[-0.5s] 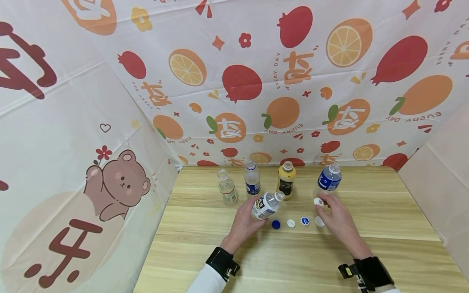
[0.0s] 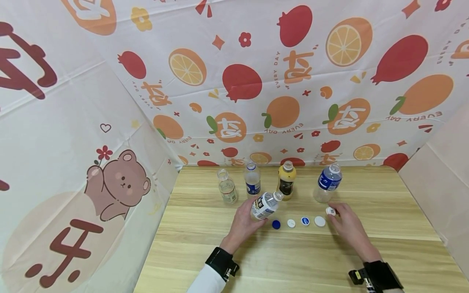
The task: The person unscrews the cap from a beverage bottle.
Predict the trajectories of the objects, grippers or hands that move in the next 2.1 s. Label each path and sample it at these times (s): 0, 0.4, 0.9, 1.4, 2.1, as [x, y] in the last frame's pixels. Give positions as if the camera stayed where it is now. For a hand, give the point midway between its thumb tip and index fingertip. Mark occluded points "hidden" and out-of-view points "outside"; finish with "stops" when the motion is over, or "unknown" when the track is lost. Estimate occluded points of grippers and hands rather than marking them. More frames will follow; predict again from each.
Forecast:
white bottle cap with small printed mark: [331, 212] [333, 219] stops
right hand: [332, 214] [334, 222] [334, 225] [335, 220] [335, 215]

